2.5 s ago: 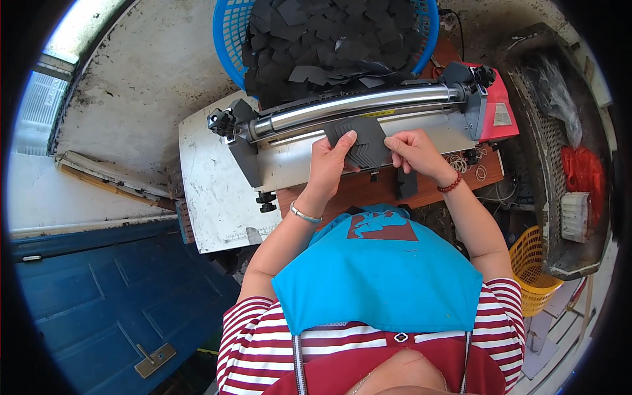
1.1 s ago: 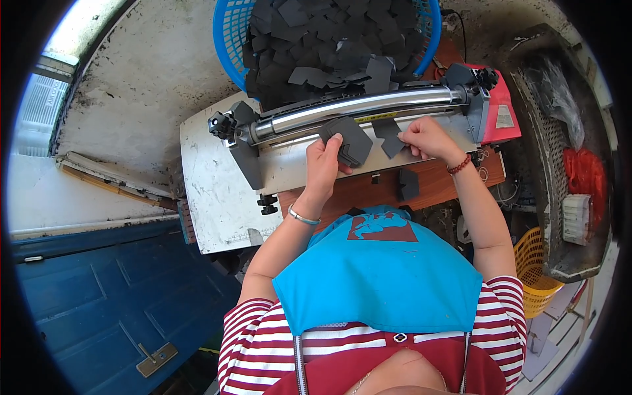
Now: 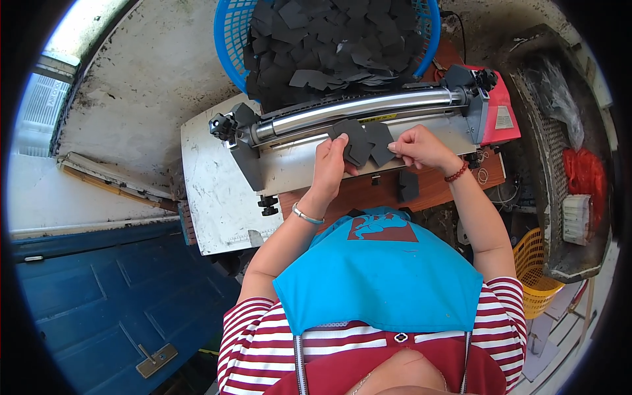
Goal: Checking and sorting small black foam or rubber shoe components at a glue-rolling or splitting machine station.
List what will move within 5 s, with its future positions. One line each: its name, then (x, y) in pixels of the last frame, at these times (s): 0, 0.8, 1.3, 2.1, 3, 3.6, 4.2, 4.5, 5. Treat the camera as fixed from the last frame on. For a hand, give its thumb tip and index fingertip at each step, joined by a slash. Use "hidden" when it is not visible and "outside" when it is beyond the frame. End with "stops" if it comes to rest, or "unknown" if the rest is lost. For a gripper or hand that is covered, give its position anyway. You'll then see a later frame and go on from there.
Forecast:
thick stack of black foam pieces: hidden hidden hidden (407, 189) (418, 190) (381, 166) (369, 163) (392, 144) (382, 146)
left hand: (344, 136)/(355, 141) (346, 135)/(362, 135) (361, 151)/(370, 141) (403, 209)/(399, 193) (410, 192)/(409, 187) (384, 170)/(382, 157) (378, 168)/(381, 153) (388, 160)/(383, 142) (378, 153)/(372, 135)
right hand: (389, 143)/(399, 156) (388, 128)/(395, 142) (391, 133)/(399, 145) (406, 195)/(413, 191) (420, 198)/(421, 190) (404, 165)/(386, 161) (395, 154)/(382, 153) (396, 146)/(389, 140) (390, 149)/(383, 154)

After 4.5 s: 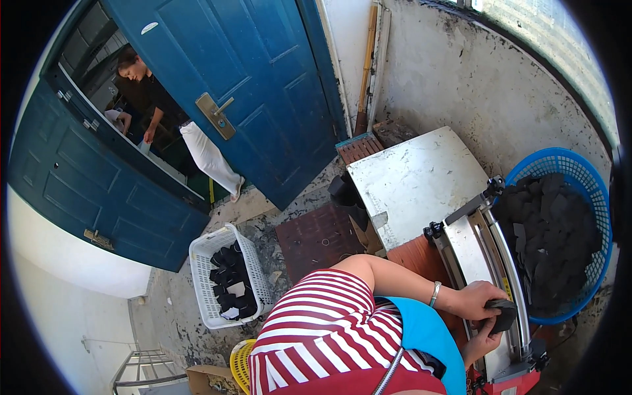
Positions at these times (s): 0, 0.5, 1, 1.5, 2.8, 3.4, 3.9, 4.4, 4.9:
thick stack of black foam pieces: (500, 315) (495, 309) (488, 282) (485, 276) stops
left hand: (493, 316)/(505, 308) (493, 308)/(504, 299) (493, 281)/(500, 279) (487, 276)/(492, 276) stops
right hand: (496, 319)/(496, 313) (492, 316)/(484, 313) (490, 308)/(490, 307) (486, 318)/(477, 325) (496, 302)/(486, 313) (494, 298)/(484, 310) (484, 296)/(476, 302) (488, 302)/(479, 311) (486, 302)/(477, 310)

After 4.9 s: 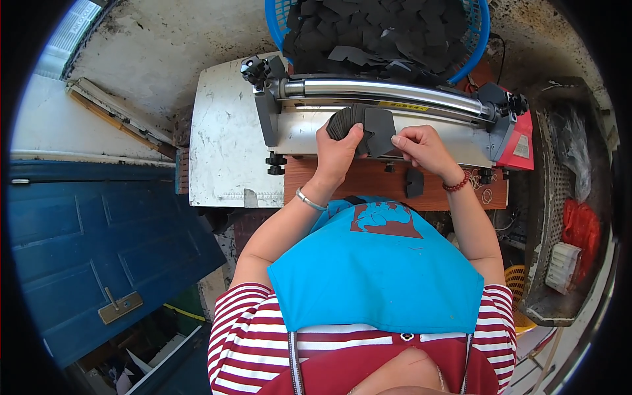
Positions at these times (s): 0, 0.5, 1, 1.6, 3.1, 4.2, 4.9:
left hand: (360, 124)/(362, 121) (346, 123)/(344, 118) (355, 121)/(357, 119) (359, 122)/(362, 119) (346, 120)/(350, 117) (356, 120)/(360, 116) (356, 118)/(359, 114)
right hand: (394, 139)/(397, 152) (405, 132)/(410, 147) (400, 132)/(409, 148) (384, 137)/(390, 150) (403, 126)/(412, 142) (396, 134)/(404, 150) (399, 129)/(408, 144)

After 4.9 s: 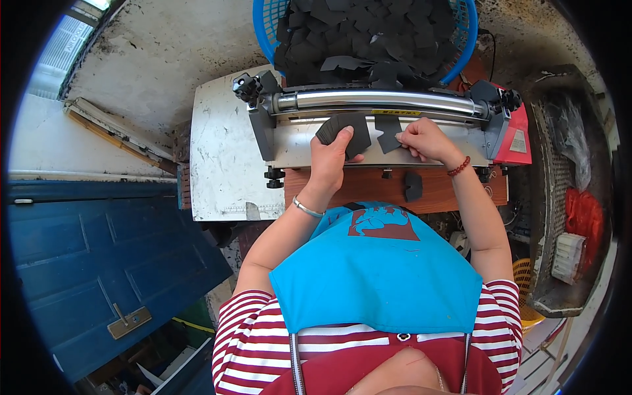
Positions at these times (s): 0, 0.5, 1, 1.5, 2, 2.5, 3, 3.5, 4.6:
left hand: (349, 127)/(352, 123) (348, 128)/(351, 123) (353, 125)/(357, 124) (363, 127)/(365, 126) (347, 123)/(359, 123) (357, 126)/(359, 127) (347, 129)/(354, 128) (346, 133)/(348, 131) (343, 131)/(347, 133)
right hand: (393, 134)/(403, 149) (392, 137)/(402, 150) (382, 143)/(393, 156) (374, 142)/(381, 154) (379, 141)/(385, 157) (367, 140)/(377, 156) (383, 136)/(393, 150) (386, 140)/(393, 156) (377, 139)/(387, 156)

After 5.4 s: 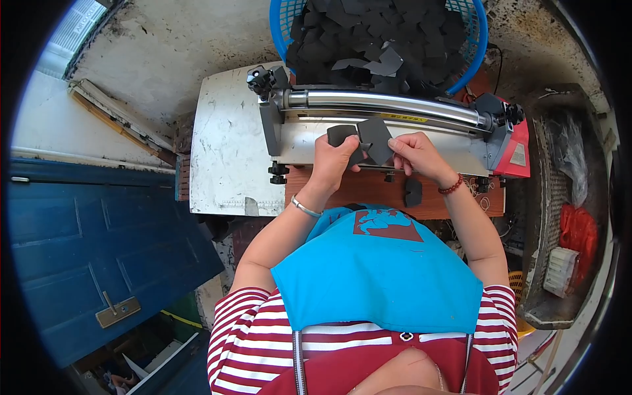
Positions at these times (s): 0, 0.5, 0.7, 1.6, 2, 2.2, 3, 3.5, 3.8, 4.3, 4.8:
thick stack of black foam pieces: (344, 141) (340, 139) (335, 140) (365, 139) (373, 136) (362, 134) (367, 137) (374, 141) (367, 140) hidden hidden
left hand: (356, 137)/(359, 137) (353, 136)/(358, 139) (347, 137)/(352, 139) (366, 128)/(375, 129) (358, 130)/(367, 136) (355, 131)/(363, 137) (352, 132)/(358, 134) (355, 135)/(363, 137) (351, 134)/(358, 136) (359, 136)/(367, 137) (367, 122)/(374, 120)
right hand: (390, 141)/(390, 160) (396, 141)/(397, 158) (397, 133)/(402, 152) (379, 143)/(381, 153) (392, 136)/(387, 148) (397, 137)/(396, 151) (404, 140)/(410, 155) (388, 144)/(388, 155) (399, 141)/(404, 156) (393, 145)/(397, 158) (409, 92)/(416, 74)

